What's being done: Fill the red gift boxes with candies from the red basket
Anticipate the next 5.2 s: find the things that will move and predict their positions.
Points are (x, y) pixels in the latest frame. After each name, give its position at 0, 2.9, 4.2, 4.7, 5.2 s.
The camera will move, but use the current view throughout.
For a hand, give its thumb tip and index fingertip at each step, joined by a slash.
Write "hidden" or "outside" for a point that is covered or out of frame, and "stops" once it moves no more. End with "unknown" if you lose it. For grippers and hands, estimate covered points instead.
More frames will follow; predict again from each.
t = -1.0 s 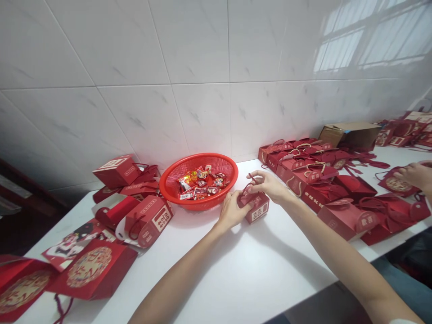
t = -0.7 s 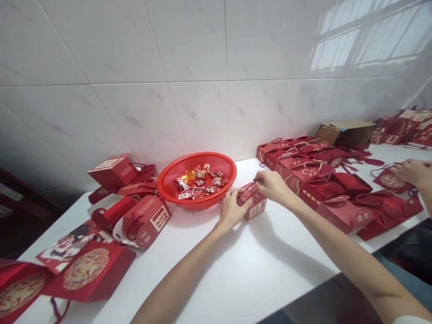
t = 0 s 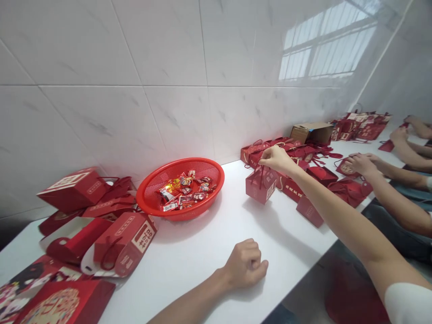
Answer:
small dusky red gift box with cream label and cord handle: (261, 184) (237, 157) stops
right hand: (262, 163)/(263, 165) (228, 142)/(230, 142) unknown

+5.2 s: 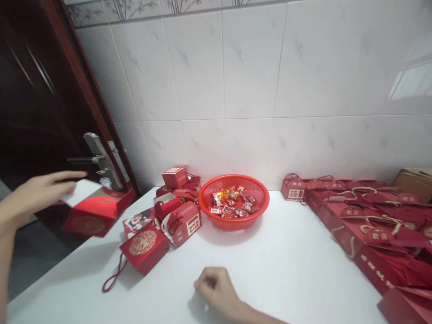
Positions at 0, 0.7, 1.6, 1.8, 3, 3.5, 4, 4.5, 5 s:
bright red gift box with gold emblem and rounded flaps: (97, 210) (245, 249) (250, 256) (252, 261) stops
handful of red-wrapped candies: hidden hidden hidden hidden hidden hidden (260, 195) (265, 189) (262, 181)
left hand: (80, 173)/(86, 178) (234, 217)/(242, 228) (228, 240)/(235, 251) (233, 253)/(242, 261) (235, 215)/(242, 209) (246, 193)/(246, 200) (261, 196)/(261, 204) (247, 212)/(244, 208) (231, 203)/(226, 200)
right hand: (191, 285)/(200, 293) (244, 238)/(251, 246) (267, 251)/(257, 235) (263, 261)/(250, 231) (260, 218)/(257, 213) (261, 201)/(260, 199) (260, 195)/(263, 198) (267, 189)/(272, 192) (260, 177)/(264, 180)

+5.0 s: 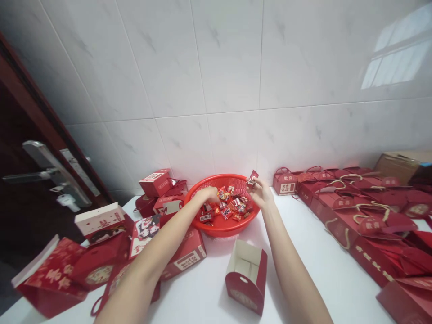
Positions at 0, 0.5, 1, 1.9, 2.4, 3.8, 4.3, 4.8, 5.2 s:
red plastic basket: (222, 204) (222, 204) (222, 204) (222, 204) (222, 204) (234, 199) (244, 192) (245, 192) (247, 197)
handful of red-wrapped candies: (252, 180) (250, 182) (250, 183) (249, 183) (250, 183) (259, 184) (263, 187) (263, 188) (259, 183)
left hand: (221, 206)/(216, 204) (232, 196)/(231, 191) (232, 210)/(230, 203) (226, 186)/(223, 186) (233, 194)/(229, 198) (251, 185)/(249, 182) unknown
right hand: (250, 177)/(254, 179) (248, 181)/(252, 181) (248, 181)/(251, 181) (247, 181)/(251, 182) (247, 181)/(250, 182) (258, 182)/(261, 184) (262, 182)/(265, 185) (262, 181)/(265, 184) (259, 178)/(262, 181)

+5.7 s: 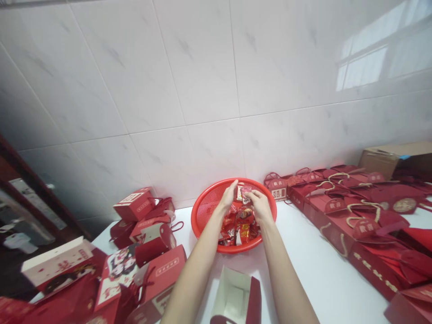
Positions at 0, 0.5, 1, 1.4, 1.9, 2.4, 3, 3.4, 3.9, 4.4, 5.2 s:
red plastic basket: (234, 215) (231, 214) (230, 213) (231, 211) (232, 208) (235, 205) (238, 213) (235, 213) (237, 206) (242, 204) (238, 202)
handful of red-wrapped candies: (246, 194) (254, 194) (253, 194) (251, 195) (250, 196) (252, 197) (268, 210) (263, 213) (267, 213) (267, 214) (262, 215)
left hand: (240, 179)/(244, 185) (228, 189)/(228, 191) (227, 201)/(227, 206) (235, 206)/(230, 196) (242, 191)/(237, 185) (232, 194)/(233, 191) (246, 239)/(243, 225) (249, 249)/(243, 214) (246, 222)/(243, 206) (240, 222)/(250, 222) (247, 231)/(251, 223)
right hand: (243, 192)/(246, 195) (253, 191)/(256, 193) (254, 190)/(257, 192) (251, 191)/(253, 192) (250, 192)/(251, 191) (252, 192)/(255, 191) (265, 205)/(268, 202) (261, 206)/(264, 205) (263, 208)/(266, 206) (262, 208)/(265, 206) (259, 210)/(262, 208)

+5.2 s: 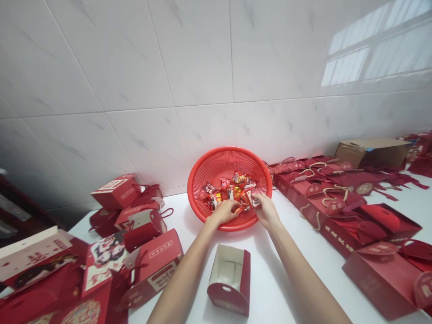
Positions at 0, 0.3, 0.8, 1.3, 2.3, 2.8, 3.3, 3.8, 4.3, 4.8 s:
red plastic basket: (229, 188) (226, 188) (225, 193) (225, 193) (223, 195) (218, 195) (218, 204) stops
handful of red-wrapped candies: (252, 199) (251, 198) (248, 201) (246, 202) (245, 204) (245, 200) (249, 213) (248, 216) (240, 230) (232, 251)
small red-wrapped candy: hidden hidden hidden hidden hidden (229, 201) (229, 233) (227, 241) hidden hidden
left hand: (236, 215)/(240, 207) (235, 213)/(240, 207) (215, 206)/(224, 203) (216, 209)/(226, 200) (228, 224)/(230, 227) (229, 203)/(234, 203) (232, 239)/(230, 240) (225, 241)/(233, 243) (226, 263)/(225, 269) (218, 289)/(224, 264)
right hand: (250, 194)/(252, 192) (249, 193)/(252, 192) (245, 195)/(248, 194) (242, 198)/(244, 197) (242, 200)/(243, 198) (243, 195)/(245, 194) (243, 210)/(247, 211) (242, 214)/(247, 217) (237, 233)/(244, 236) (231, 253)/(238, 256)

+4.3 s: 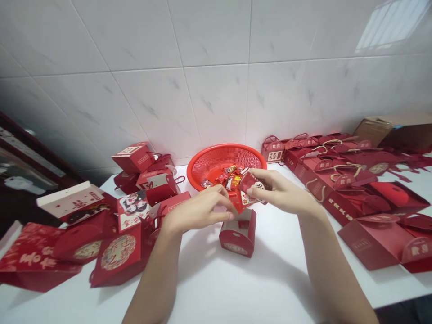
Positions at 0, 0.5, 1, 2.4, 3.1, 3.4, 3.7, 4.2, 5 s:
bright red gift box with gold emblem and rounded flaps: (238, 233) (241, 232) (241, 234) (244, 229) (246, 233) (246, 233) (246, 232) (251, 224) (267, 211)
handful of red-wrapped candies: (250, 189) (242, 206) (235, 226) (244, 234) hidden hidden hidden hidden hidden
left hand: (235, 216)/(233, 221) (227, 234)/(232, 218) (225, 238)/(237, 218) (230, 242)/(235, 210) (245, 241)/(255, 204) (247, 242)/(249, 212) (243, 229)/(241, 207) (244, 218)/(245, 207) (261, 233)/(250, 202)
right hand: (247, 192)/(254, 194) (241, 207)/(247, 209) (237, 223)/(229, 229) (265, 232)/(243, 206) (256, 227)/(245, 205) (249, 227)/(245, 201) (257, 218)/(247, 207) (250, 232)/(246, 207) (268, 215)/(270, 198)

